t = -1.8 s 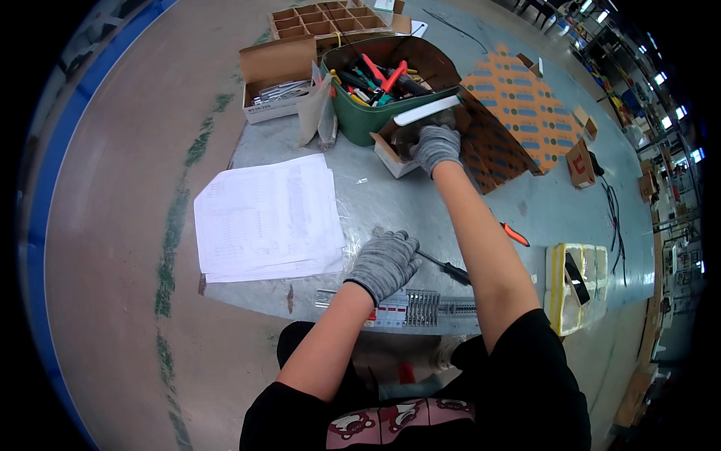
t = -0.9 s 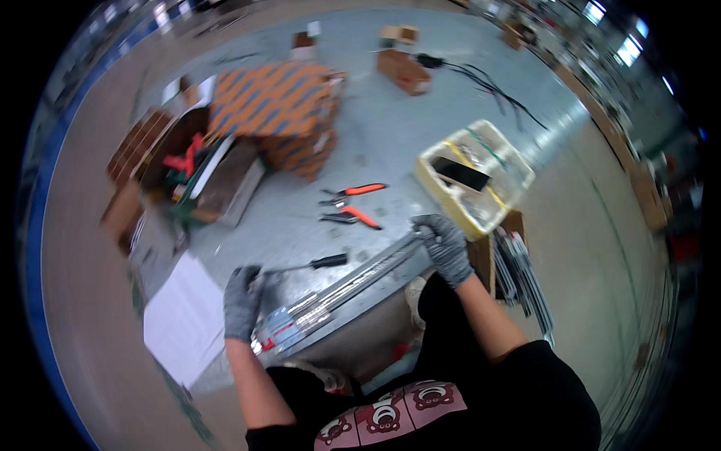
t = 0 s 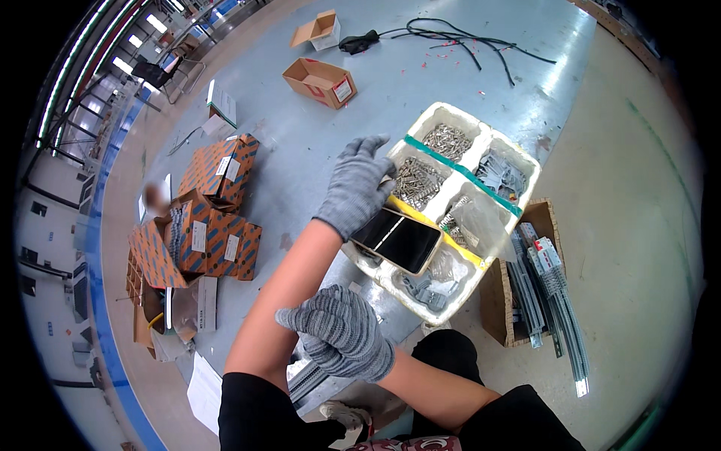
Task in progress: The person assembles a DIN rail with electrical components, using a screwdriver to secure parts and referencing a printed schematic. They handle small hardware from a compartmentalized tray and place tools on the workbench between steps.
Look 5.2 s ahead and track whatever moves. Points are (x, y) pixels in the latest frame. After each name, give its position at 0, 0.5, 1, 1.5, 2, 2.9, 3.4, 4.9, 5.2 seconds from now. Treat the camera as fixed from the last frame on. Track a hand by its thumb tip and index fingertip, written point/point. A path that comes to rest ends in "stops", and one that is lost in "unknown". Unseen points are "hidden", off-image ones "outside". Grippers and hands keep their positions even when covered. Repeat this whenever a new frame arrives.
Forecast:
bunch of small metal connector pieces: hidden hidden (396, 163) (396, 162) (376, 200) hidden hidden (322, 267) (307, 286)
left hand: (387, 184)/(389, 173) (400, 174)/(405, 160) (398, 159)/(395, 166) (395, 168)/(396, 160) (378, 203)/(379, 191) (402, 194)/(419, 177) (408, 189)/(418, 180) (319, 374)/(298, 343) (326, 381)/(304, 350)
right hand: (301, 336)/(283, 313) (307, 336)/(286, 311) (311, 316)/(295, 296) (316, 301)/(306, 279) (413, 229)/(391, 208) (411, 248)/(377, 229) (407, 242)/(371, 229) (355, 245)/(310, 239) (339, 261)/(293, 260)

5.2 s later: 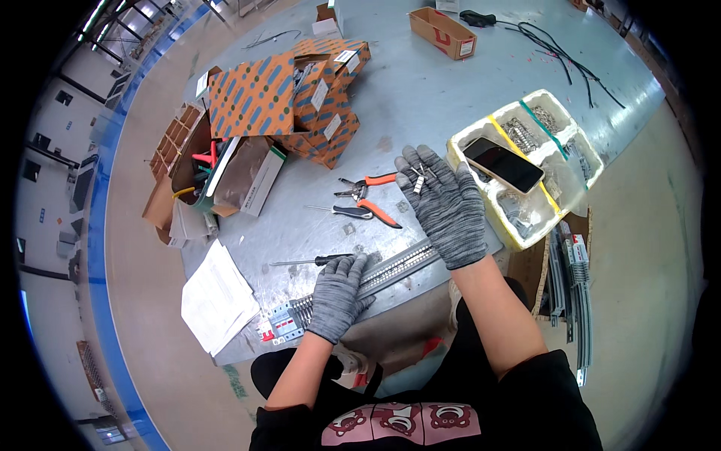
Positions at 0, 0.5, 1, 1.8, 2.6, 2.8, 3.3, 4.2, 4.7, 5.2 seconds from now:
blue and white handled screwdriver: (344, 211) (344, 211) (344, 211) (342, 204) (368, 305) (339, 340) hidden hidden hidden hidden
black handled screwdriver: (317, 260) (305, 254) stops
DIN rail with breakers and terminal blocks: (349, 288) (331, 290) (329, 294) (326, 299) stops
bunch of small metal connector pieces: (420, 178) (394, 192) (387, 206) hidden hidden hidden hidden hidden hidden hidden
left hand: (372, 298)/(363, 257) (360, 295)/(348, 264) (362, 296)/(352, 265) (303, 273)/(306, 266) (325, 293)/(332, 281) (344, 325)/(366, 314) (349, 317)/(352, 310) (328, 333)/(334, 311) stops
right hand: (460, 165)/(419, 148) (428, 169)/(387, 161) (414, 176)/(380, 174) (361, 219)/(371, 197) (403, 324)/(405, 321) (384, 350)/(381, 336) (395, 324)/(413, 310) (492, 258)/(497, 249) (488, 260)/(495, 240) (474, 262)/(482, 251)

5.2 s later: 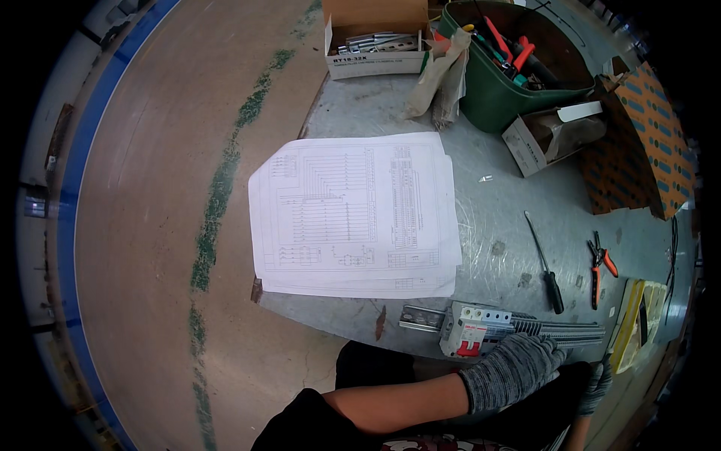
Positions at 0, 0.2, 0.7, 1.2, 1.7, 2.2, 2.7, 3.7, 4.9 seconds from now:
blue and white handled screwdriver: hidden hidden hidden hidden hidden hidden hidden (589, 358) (521, 372)
left hand: (546, 379)/(548, 359) (548, 378)/(547, 360) (552, 379)/(548, 360) (550, 379)/(548, 360) (550, 380)/(548, 359) (550, 380)/(547, 360) (550, 378)/(545, 362) (554, 319)/(560, 311) (544, 325)/(556, 316)
right hand: (601, 364)/(600, 357) (599, 365)/(606, 351) (599, 364)/(607, 350) (600, 363)/(599, 358) (598, 365)/(604, 351) (598, 365)/(603, 353) (598, 364)/(605, 350) (577, 376)/(581, 361) (516, 395)/(506, 396)

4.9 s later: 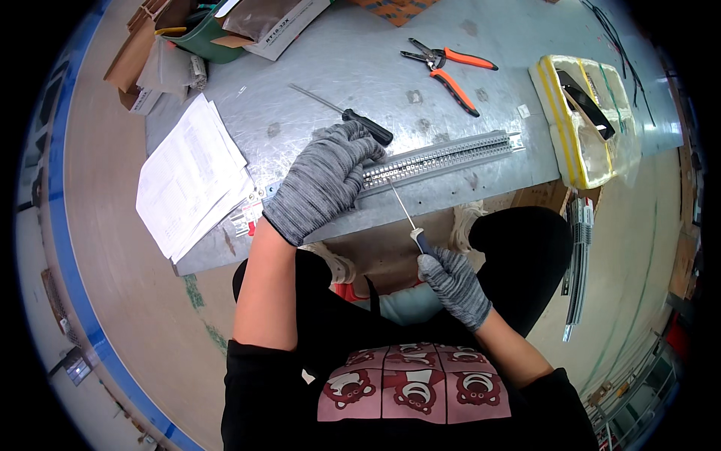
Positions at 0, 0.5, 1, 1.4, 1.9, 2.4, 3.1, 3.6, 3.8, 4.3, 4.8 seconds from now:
blue and white handled screwdriver: (416, 231) (414, 232) (418, 233) (416, 234) (418, 236) (417, 235) (415, 236) (420, 238) (435, 232) stops
left hand: (358, 167)/(377, 149) (366, 182)/(390, 167) (360, 175)/(375, 157) (354, 173)/(368, 153) (353, 173)/(367, 154) (355, 178)/(376, 160) (362, 187)/(386, 168) (361, 185)/(385, 171) (369, 184)/(393, 169) (374, 175)/(398, 159) (385, 176)/(404, 167)
right hand: (420, 261)/(418, 266) (419, 262)/(417, 268) (421, 262)/(418, 266) (420, 263)/(417, 267) (423, 264)/(421, 273) (421, 263)/(417, 276) (420, 265)/(415, 272) (428, 267)/(422, 274) (442, 259)/(432, 272) (434, 258)/(426, 268) (435, 259)/(427, 269)

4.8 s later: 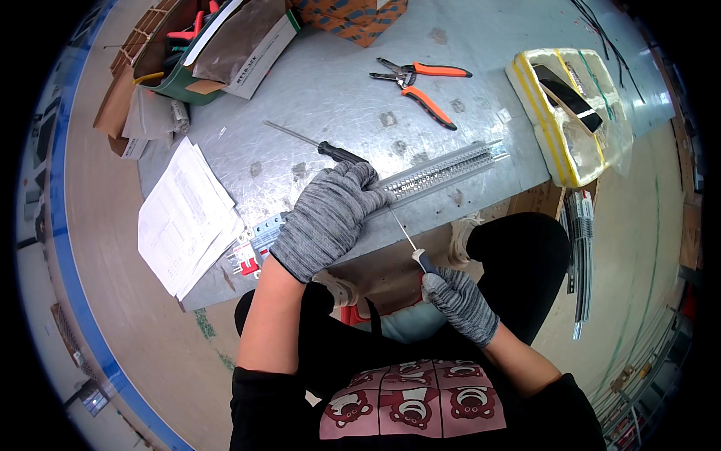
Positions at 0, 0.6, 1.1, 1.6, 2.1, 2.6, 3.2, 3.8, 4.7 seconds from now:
blue and white handled screwdriver: (418, 253) (433, 245) (430, 246) (442, 241) (440, 240) (449, 244) (453, 235) (465, 237) (464, 230)
left hand: (365, 204)/(385, 192) (359, 206)/(384, 194) (379, 201)/(404, 186) (384, 199)/(404, 187) (392, 196)/(413, 179) (394, 197)/(416, 183) (402, 193)/(423, 175) (407, 193)/(430, 178) (421, 186)/(443, 171)
right hand: (425, 280)/(419, 290) (438, 270)/(435, 287) (438, 270)/(433, 284) (448, 267)/(444, 284) (446, 267)/(442, 275) (457, 269)/(449, 279) (461, 260)/(456, 275) (473, 261)/(467, 275) (472, 254)/(464, 268)

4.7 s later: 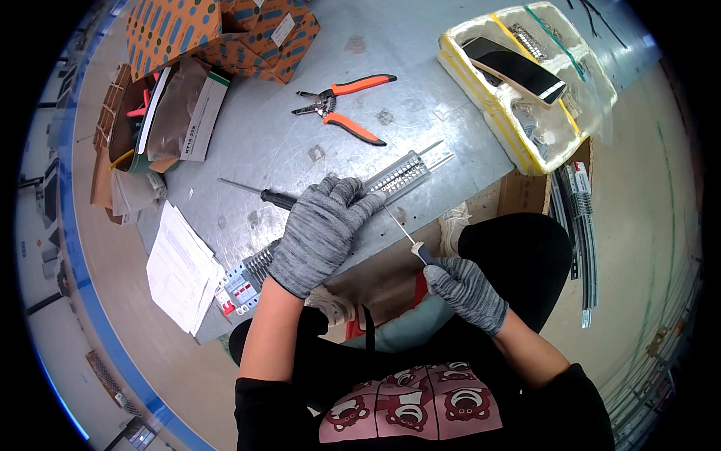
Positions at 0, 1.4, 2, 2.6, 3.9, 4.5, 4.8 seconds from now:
blue and white handled screwdriver: (417, 246) (435, 226) (432, 224) (435, 217) (436, 219) (437, 219) (442, 217)
left hand: (355, 215)/(377, 194) (376, 219)/(380, 190) (373, 211)/(380, 189) stops
right hand: (426, 271)/(424, 284) (448, 255)/(444, 261) (443, 254)/(440, 256) (448, 244)/(452, 250) (449, 245)/(459, 249) (448, 245)/(467, 254) (452, 243)/(465, 255)

